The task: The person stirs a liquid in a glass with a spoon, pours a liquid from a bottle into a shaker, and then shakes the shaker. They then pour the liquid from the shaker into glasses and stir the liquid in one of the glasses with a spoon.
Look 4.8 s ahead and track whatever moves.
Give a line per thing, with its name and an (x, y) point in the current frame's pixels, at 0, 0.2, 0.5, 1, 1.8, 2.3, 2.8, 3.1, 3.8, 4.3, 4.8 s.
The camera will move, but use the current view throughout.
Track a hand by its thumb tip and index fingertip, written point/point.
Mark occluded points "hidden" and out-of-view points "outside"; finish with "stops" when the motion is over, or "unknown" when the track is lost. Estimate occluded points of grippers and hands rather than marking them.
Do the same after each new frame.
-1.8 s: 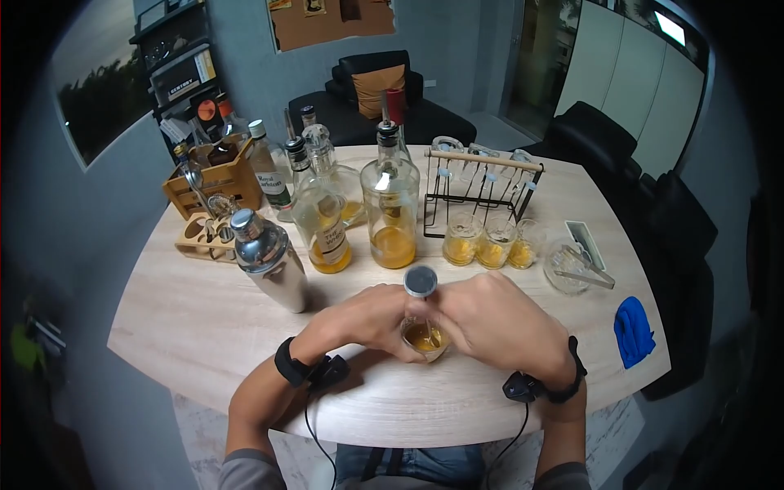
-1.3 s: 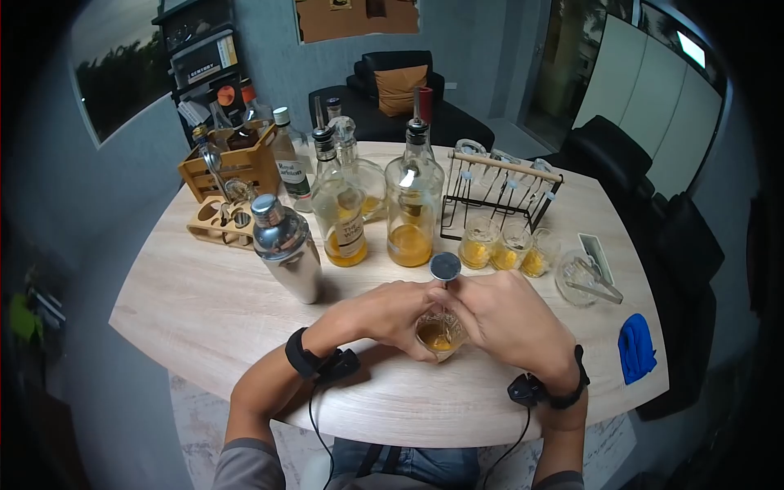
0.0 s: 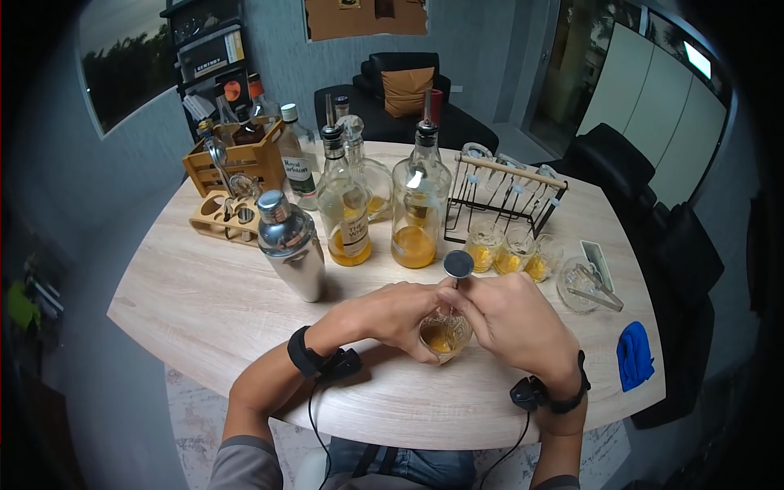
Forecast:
metal bar spoon with disc end: (458, 268) (438, 297) (450, 269) (438, 287) (460, 260) (456, 268) (452, 272) (438, 299) (444, 282) (439, 293) (435, 289)
left hand: (430, 362)/(453, 317) (432, 363)/(452, 322) (430, 361)/(446, 321) (431, 366)/(447, 322) (435, 362)/(440, 321) (432, 361)/(442, 318) (433, 362)/(445, 322) (431, 363)/(443, 326) (432, 364)/(439, 324) (434, 364)/(450, 321) (436, 361)/(444, 326)
right hand: (446, 305)/(452, 293) (436, 320)/(443, 312) (438, 301)/(441, 295) (431, 316)/(429, 308) (450, 291)/(456, 291) (445, 299)/(446, 293) (439, 302)/(446, 296) (432, 321)/(436, 313) (433, 310)/(437, 302) (428, 324)/(435, 313) (429, 321)/(432, 309)

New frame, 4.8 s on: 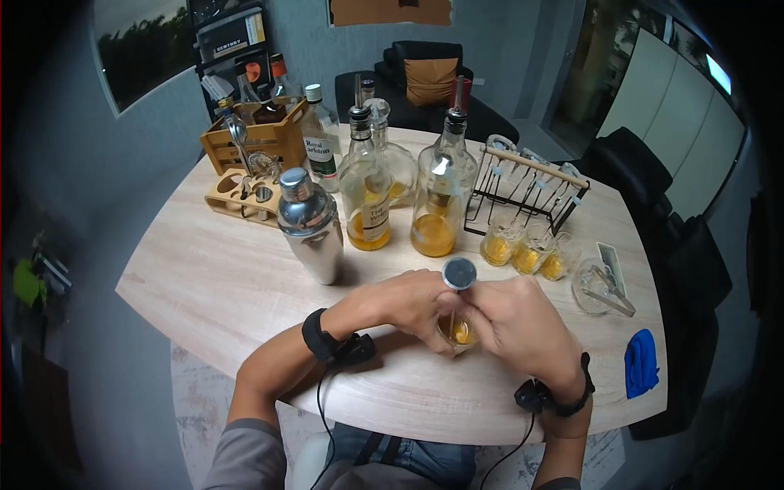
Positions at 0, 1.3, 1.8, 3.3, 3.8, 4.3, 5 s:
metal bar spoon with disc end: (459, 278) (483, 262) (477, 264) (453, 289) (450, 287) (436, 306) (441, 286)
left hand: (451, 352)/(461, 317) (448, 353)/(466, 307) (447, 354)/(468, 308) (445, 355)/(469, 311) (451, 356)/(470, 311) (448, 354)/(475, 301) (454, 359)/(473, 314)
right hand: (451, 310)/(455, 298) (466, 294)/(472, 288) (465, 299)/(464, 286) (453, 313)/(442, 303) (453, 317)/(449, 300) (451, 331)/(457, 316) (449, 314)/(449, 297)

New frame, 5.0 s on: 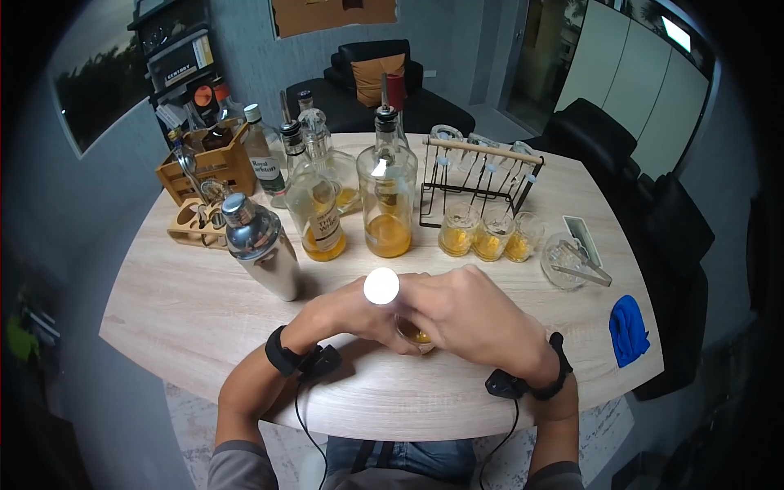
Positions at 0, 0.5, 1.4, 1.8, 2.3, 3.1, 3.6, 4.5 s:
metal bar spoon with disc end: (382, 290) (379, 307) (406, 299) (410, 287) (414, 285) (435, 267) (430, 268) (414, 308)
right hand: (394, 317)/(393, 299) (398, 331)/(397, 312) (414, 323)/(404, 309) (418, 311)/(410, 300) (414, 312)/(410, 302) (428, 299)/(433, 294) (426, 303)/(419, 292) (419, 326)/(407, 316)

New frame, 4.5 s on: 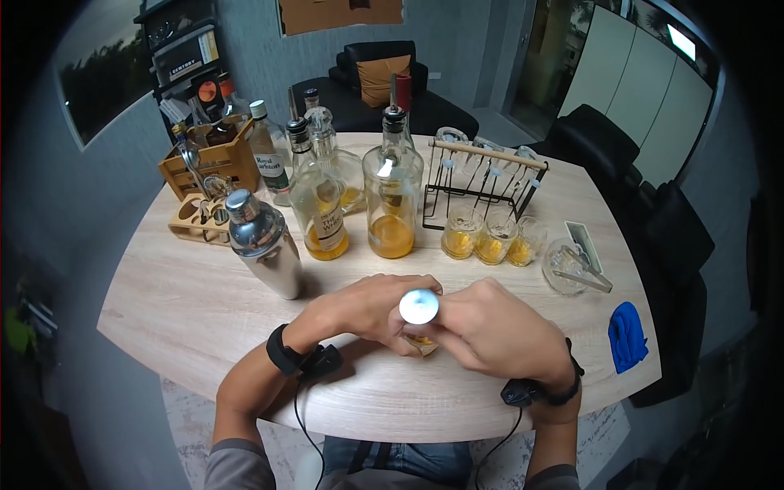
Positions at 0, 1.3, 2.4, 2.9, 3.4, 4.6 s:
metal bar spoon with disc end: (419, 310) (406, 312) (412, 296) (407, 303) (412, 295) (405, 288)
left hand: (415, 356)/(437, 299) (414, 358)/(438, 299) (418, 359)/(434, 306) (414, 358)/(428, 309) stops
right hand: (424, 328)/(412, 318) (416, 331)/(406, 319) (421, 320)/(416, 304) (414, 329)/(419, 307) (418, 321)/(419, 307) (407, 313)/(407, 299)

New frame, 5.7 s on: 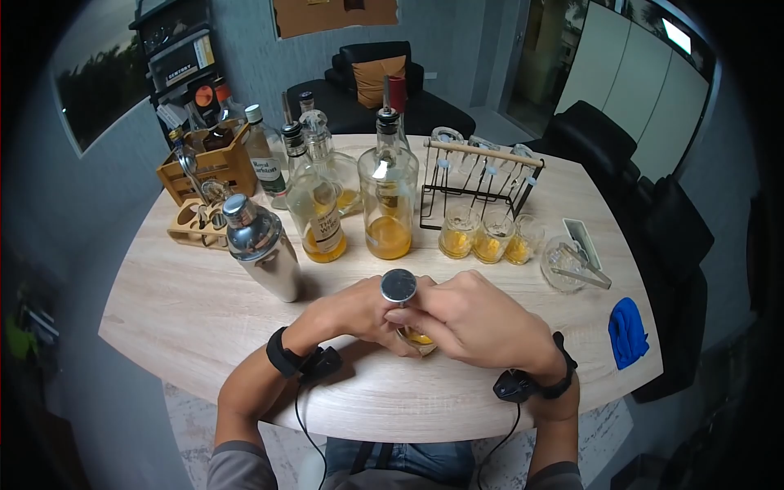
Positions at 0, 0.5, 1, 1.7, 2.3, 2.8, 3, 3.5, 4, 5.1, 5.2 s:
metal bar spoon with disc end: (399, 290) (404, 302) (421, 265) (390, 299) (390, 300) (391, 308) (398, 282) (400, 263) (394, 281) (402, 261) (413, 253)
right hand: (402, 317)/(397, 299) (413, 326)/(409, 316) (419, 298)/(414, 284) (401, 319)/(397, 300) (402, 322)/(395, 302) (404, 325)/(396, 310) (404, 314)/(399, 297) (409, 302)/(399, 290) (406, 312)/(398, 290) (405, 294)/(396, 282) (412, 285)/(403, 276)

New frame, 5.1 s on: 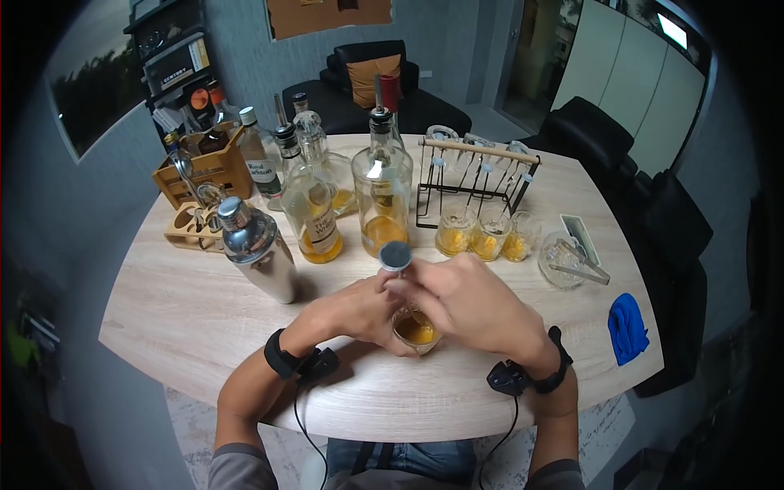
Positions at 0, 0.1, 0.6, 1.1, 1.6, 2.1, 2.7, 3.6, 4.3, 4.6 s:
metal bar spoon with disc end: (396, 261) (407, 252) (401, 262) (398, 269) (389, 278) (394, 288) (386, 291) (406, 276) (384, 307) (412, 260)
right hand: (400, 294)/(390, 282) (407, 285)/(397, 275) (404, 293)/(397, 282) (395, 308)/(390, 289) (392, 308)/(385, 295) (402, 315)/(392, 301) (395, 316)/(390, 301) (410, 307)/(402, 290) (395, 327)/(383, 306) (412, 293)/(408, 284)

